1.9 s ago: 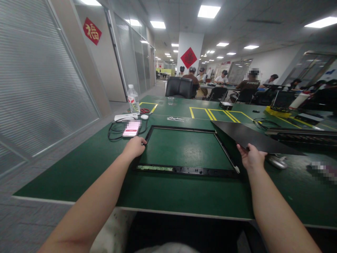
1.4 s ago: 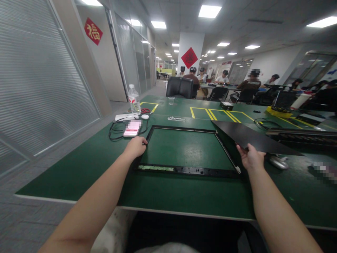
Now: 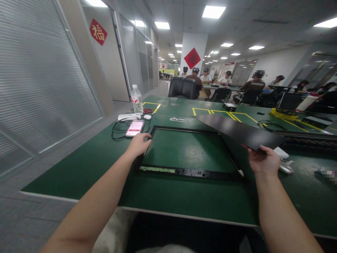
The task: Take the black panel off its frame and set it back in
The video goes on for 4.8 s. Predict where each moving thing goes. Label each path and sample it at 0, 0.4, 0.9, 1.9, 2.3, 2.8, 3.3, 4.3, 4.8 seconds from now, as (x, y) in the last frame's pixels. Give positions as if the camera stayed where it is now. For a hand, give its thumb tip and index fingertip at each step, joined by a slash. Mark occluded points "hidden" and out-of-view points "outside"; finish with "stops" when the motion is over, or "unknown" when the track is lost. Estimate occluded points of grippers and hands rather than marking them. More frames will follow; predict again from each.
black flat panel: (240, 132) (204, 131) (186, 134) (181, 138) (183, 139) (186, 140) (187, 142) stops
left hand: (151, 141)/(152, 139) (143, 124)/(152, 130) (144, 128)/(149, 122) unknown
right hand: (259, 146)/(260, 139) (255, 145)/(251, 139) (238, 150)/(230, 142) (236, 149)/(234, 145) (238, 147)/(234, 145) (241, 148)/(236, 146) (240, 148)/(236, 147) (237, 149)/(234, 149) (235, 150)/(233, 150)

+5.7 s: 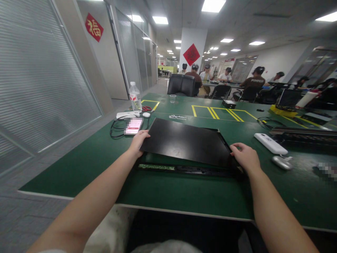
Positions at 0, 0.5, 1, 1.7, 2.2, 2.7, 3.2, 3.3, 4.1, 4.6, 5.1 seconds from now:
left hand: (150, 136)/(150, 132) (150, 136)/(150, 132) (150, 137)/(150, 132) (150, 137)/(153, 129) (151, 134)/(153, 127) (152, 137)/(150, 132) (151, 144)/(149, 140) (151, 145)/(149, 140) (149, 146)/(149, 142) (151, 145)/(151, 140) (154, 144)/(154, 138)

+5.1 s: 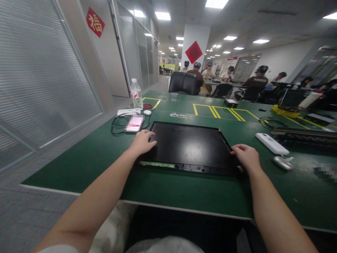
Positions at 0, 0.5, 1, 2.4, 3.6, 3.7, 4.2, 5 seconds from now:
black flat panel: (187, 144) (187, 144) (187, 143) (188, 139) stops
left hand: (155, 141)/(155, 135) (149, 141)/(144, 142) (146, 141)/(145, 143) (151, 131)/(147, 132) (157, 129)/(153, 128) (156, 129)/(153, 128) (156, 130)/(151, 129) (155, 127)/(153, 128)
right hand: (233, 148)/(232, 149) (234, 147)/(232, 149) (233, 153)/(232, 149) (235, 155)/(230, 150) stops

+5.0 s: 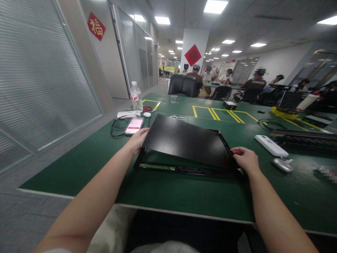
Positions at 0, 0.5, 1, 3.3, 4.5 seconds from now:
black flat panel: (187, 139) (185, 139) (187, 138) (258, 140) (254, 138)
left hand: (155, 130)/(152, 130) (151, 126)/(156, 125) (151, 133)/(156, 123) (142, 147)/(152, 139) (143, 146)/(153, 140)
right hand: (235, 156)/(231, 152) (234, 157)/(230, 150) (234, 156)/(229, 147) (265, 148)/(274, 148) (248, 146)/(260, 148)

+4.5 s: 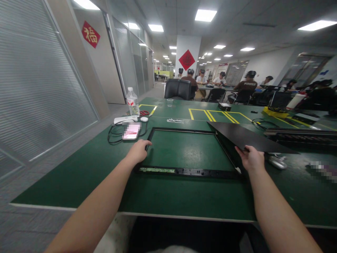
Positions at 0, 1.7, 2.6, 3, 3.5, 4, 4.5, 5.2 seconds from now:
black flat panel: (249, 138) (235, 131) (193, 137) (182, 135) (181, 137) (181, 139) stops
left hand: (142, 151)/(151, 145) (146, 145)/(151, 140) (148, 134)/(151, 131) (140, 132)/(143, 128) (141, 133)/(144, 127) (143, 135)/(147, 129) (145, 136)/(148, 129) (146, 136)/(149, 128)
right hand: (243, 145)/(255, 147) (254, 147)/(259, 139) (246, 146)/(240, 135) (235, 148)/(226, 140) (237, 146)/(233, 139) (235, 146)/(232, 144) (234, 146)/(231, 146) (232, 147)/(231, 147)

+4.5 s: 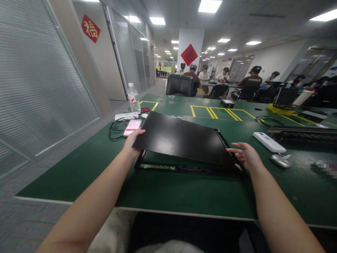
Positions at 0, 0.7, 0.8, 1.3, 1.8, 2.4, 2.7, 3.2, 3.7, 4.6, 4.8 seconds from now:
left hand: (146, 132)/(149, 125) (146, 132)/(149, 125) (146, 132)/(150, 126) (141, 129)/(145, 124) (141, 129)/(145, 124) (145, 131)/(149, 126) (147, 133)/(151, 127) (150, 135)/(152, 130) (150, 136)/(153, 130) stops
right hand: (236, 144)/(233, 144) (234, 145)/(233, 145) (234, 145)/(233, 145) (237, 144)/(235, 145) (235, 144)/(234, 146) (235, 145)/(236, 146) (235, 145)/(237, 146) (233, 145)/(237, 146) (232, 145)/(237, 147) (232, 145)/(235, 147) (230, 147)/(232, 150)

